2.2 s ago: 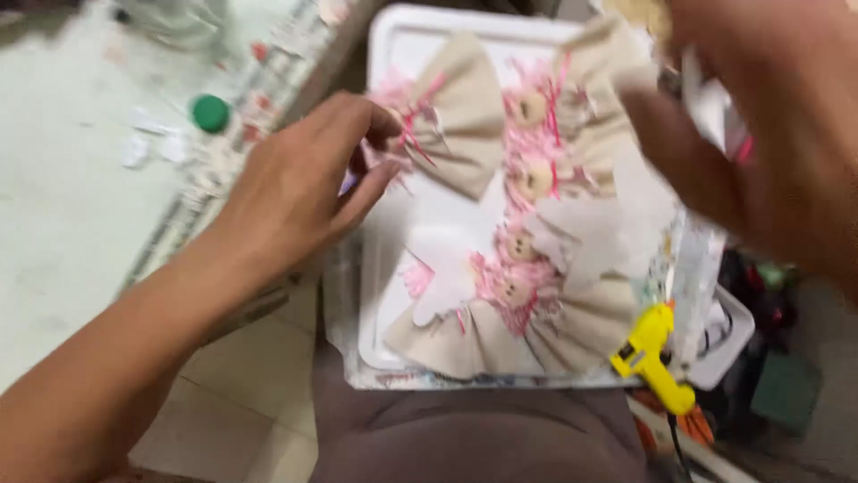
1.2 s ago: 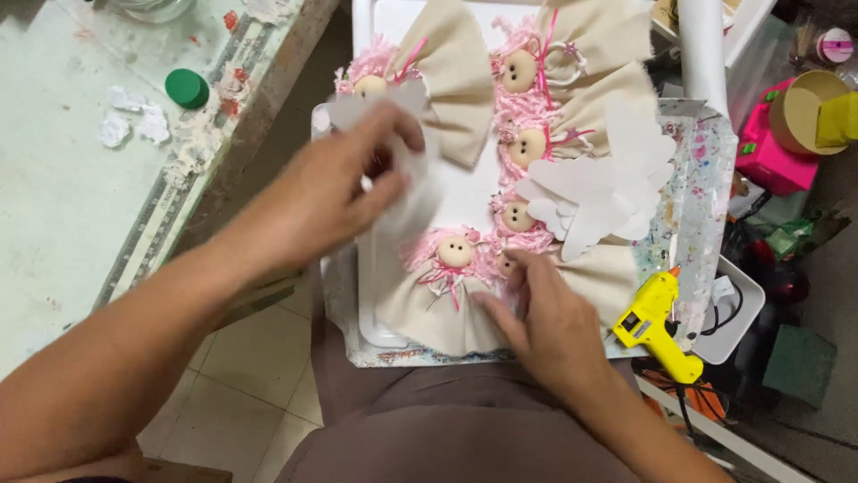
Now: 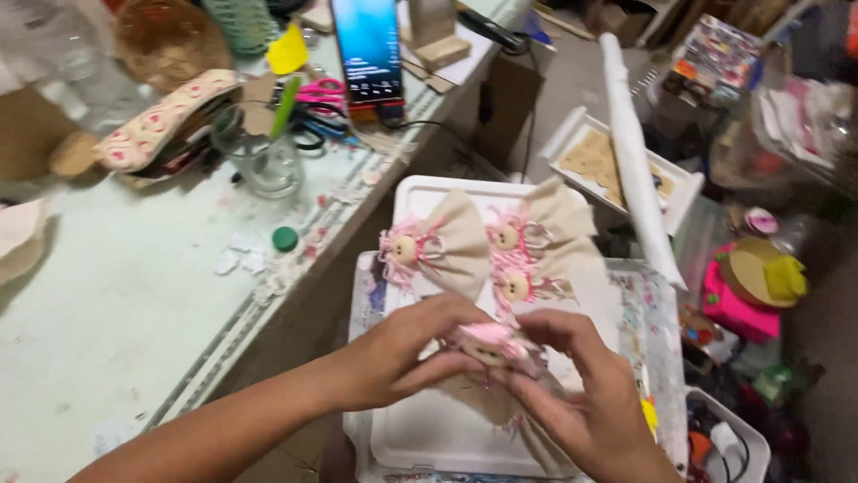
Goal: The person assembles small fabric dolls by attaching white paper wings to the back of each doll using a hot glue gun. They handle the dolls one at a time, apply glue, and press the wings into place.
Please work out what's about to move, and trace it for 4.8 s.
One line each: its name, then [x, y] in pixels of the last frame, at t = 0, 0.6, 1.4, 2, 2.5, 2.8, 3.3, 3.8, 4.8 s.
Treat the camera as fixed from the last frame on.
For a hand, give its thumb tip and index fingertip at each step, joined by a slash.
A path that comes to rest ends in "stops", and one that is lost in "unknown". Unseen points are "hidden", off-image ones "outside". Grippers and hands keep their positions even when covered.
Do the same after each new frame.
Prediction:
fabric doll with pink hair: [488, 365] [505, 325] [524, 338] [535, 333] [521, 334] [538, 332] [541, 332] [537, 352] [537, 371]
yellow hot glue gun: [649, 413] [649, 413] [649, 413] [649, 413] [649, 413] [649, 413] [649, 413] [649, 413] outside
left hand: [471, 363]/[490, 328] [463, 344]/[477, 332] [494, 401]/[500, 396] [505, 425]/[511, 407] [457, 426]/[472, 414] [463, 389]/[470, 381] [482, 397]/[472, 395] [501, 423]/[496, 414] [497, 458]/[499, 443]
right hand: [510, 379]/[525, 323] [539, 398]/[560, 363] [538, 412]/[527, 403] [542, 415]/[534, 404] [540, 415]/[536, 399] [567, 400]/[536, 387] [663, 450]/[683, 405] [647, 482]/[684, 454] outside

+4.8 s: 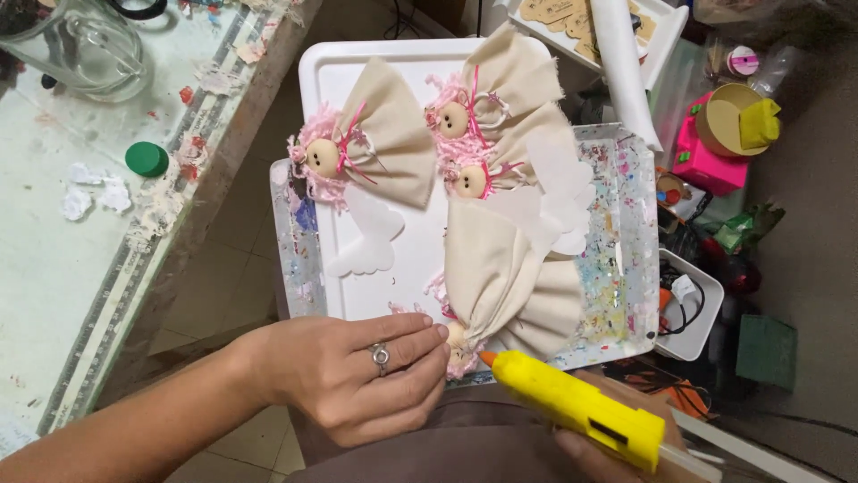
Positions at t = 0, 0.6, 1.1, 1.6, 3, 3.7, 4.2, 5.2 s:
fabric doll with pink hair: [484, 282] [488, 284] [484, 281] [484, 276] [493, 272] [486, 270] [395, 163] [435, 196]
yellow hot glue gun: [576, 407] [557, 389] [557, 387] [550, 400] [565, 397] [621, 379] [604, 276] [600, 295]
white paper wings: [552, 192] [552, 192] [552, 192] [552, 192] [552, 192] [552, 192] [552, 192] [633, 207]
left hand: [432, 402]/[439, 378] [432, 408]/[442, 377] [416, 414]/[437, 374] [414, 401]/[434, 365] [427, 379]/[428, 362] [423, 375]/[426, 358] [345, 293]/[375, 278] [370, 319]/[385, 307]
right hand: [560, 437]/[558, 390] [555, 431]/[583, 373] [556, 430]/[583, 371] [538, 432]/[535, 389] [549, 429]/[540, 385] [594, 413]/[619, 366] [603, 312]/[630, 283] [641, 217]/[667, 233]

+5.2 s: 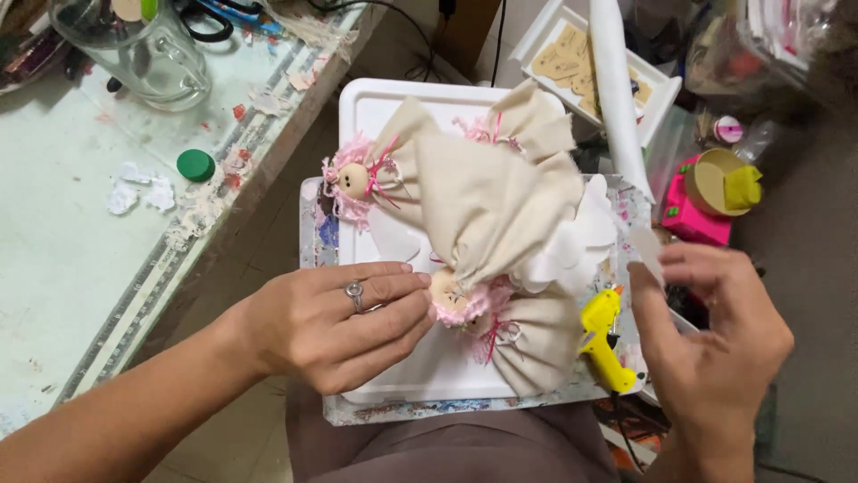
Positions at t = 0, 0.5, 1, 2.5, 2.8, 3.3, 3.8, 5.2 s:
fabric doll with pink hair: [483, 225] [473, 245] [480, 244] [476, 357] [459, 360] [459, 410] [455, 406] [466, 401]
white paper wings: [646, 252] [581, 251] [546, 300] [501, 268] [484, 275] [478, 337] [472, 337] [489, 331]
left hand: [418, 329]/[426, 320] [417, 345]/[438, 330] [434, 349]/[442, 336] [438, 281]/[428, 250] [443, 279]/[459, 292] [466, 347]/[477, 363] [460, 350]/[475, 369] [479, 351]/[490, 339]
right hand: [651, 262]/[674, 277] [589, 288]/[585, 263] [571, 336]/[582, 325] [496, 321]/[513, 279] [484, 334]/[540, 263] [472, 395]/[497, 350] [470, 388]/[499, 361] [483, 393]/[482, 373]

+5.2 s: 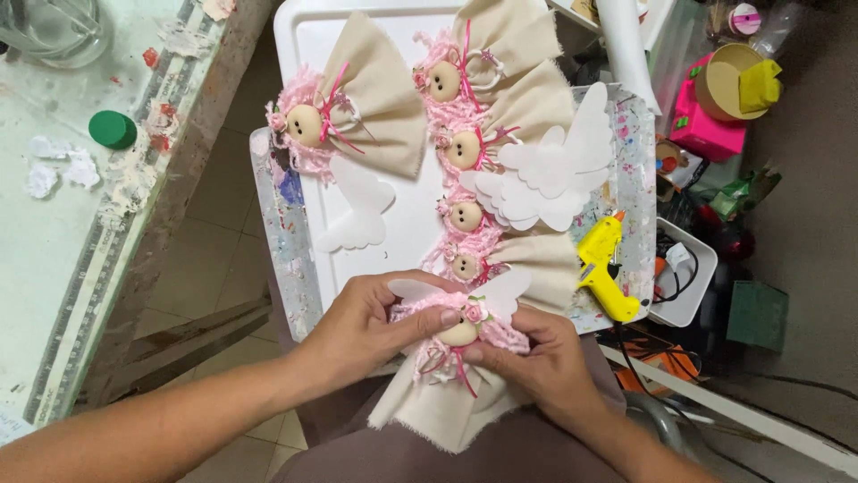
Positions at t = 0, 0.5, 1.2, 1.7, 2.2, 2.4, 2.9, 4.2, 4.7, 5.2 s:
fabric doll with pink hair: [448, 369] [456, 371] [458, 380] [455, 366] [454, 364] [461, 347] [460, 313] [552, 109] outside outside
white paper wings: [463, 294] [465, 300] [466, 305] [456, 293] [460, 294] [490, 280] [476, 415] hidden outside outside
left hand: [453, 317]/[467, 301] [460, 361]/[470, 296] [464, 366]/[457, 312] [450, 329]/[465, 314] [449, 329]/[458, 310] [437, 346]/[462, 273] [400, 367]/[401, 356] [375, 191]/[385, 126] unknown
right hand: [468, 355]/[466, 334] [474, 348]/[468, 326] [476, 353]/[464, 324] [471, 344]/[456, 313] [470, 329]/[516, 346] [497, 318]/[530, 333] [514, 357]/[529, 364] [582, 147]/[531, 97] outside outside

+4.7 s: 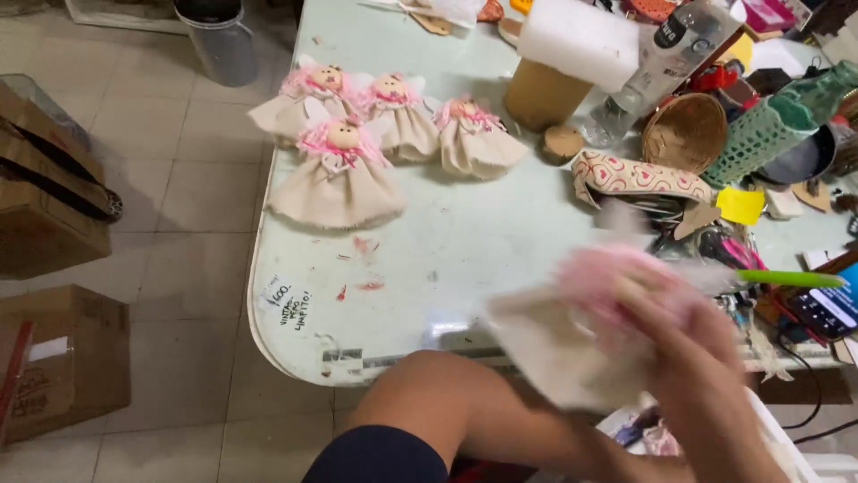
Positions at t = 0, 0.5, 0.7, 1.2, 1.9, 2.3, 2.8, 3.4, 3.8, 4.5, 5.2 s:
fabric doll with pink hair: [597, 326] [435, 193] [420, 171] [404, 188] stops
fabric doll with pink hair: [716, 451] [716, 451] [716, 451] [716, 451] [716, 451] [716, 451] [713, 461] outside outside outside outside
white paper wings: [649, 251] [469, 126] [440, 103] hidden hidden hidden hidden hidden hidden hidden hidden
right hand: [632, 281]/[644, 279] [453, 155]/[458, 141] [447, 127]/[453, 115] [533, 157]/[568, 120] outside outside [694, 466]/[711, 427] outside [838, 332]/outside outside/[831, 365] outside

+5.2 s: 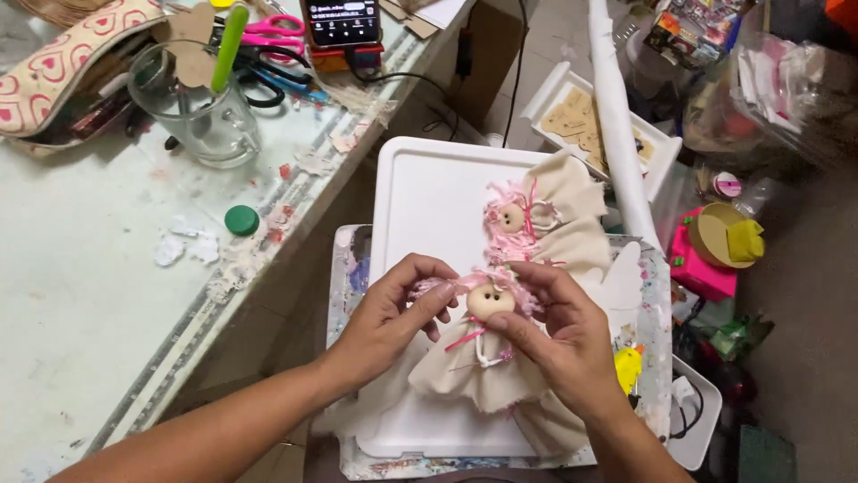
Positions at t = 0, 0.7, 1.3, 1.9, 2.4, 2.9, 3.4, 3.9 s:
fabric doll with pink hair: [483, 343] [476, 367] [478, 352] [484, 297] [468, 310] [495, 277] [546, 281] [527, 285]
left hand: [449, 292]/[456, 285] [455, 323]/[465, 318] [463, 363]/[462, 324] [448, 333]/[444, 322] [454, 359]/[451, 352] [453, 389]/[438, 389] [492, 423]/[460, 327] [474, 393]/[488, 310]
right hand: [494, 321]/[512, 268] [495, 357]/[513, 309] [499, 372]/[534, 350] [497, 363]/[507, 347] [507, 351]/[507, 322] [533, 396]/[519, 374] [488, 409]/[483, 377] [466, 387]/[473, 375]

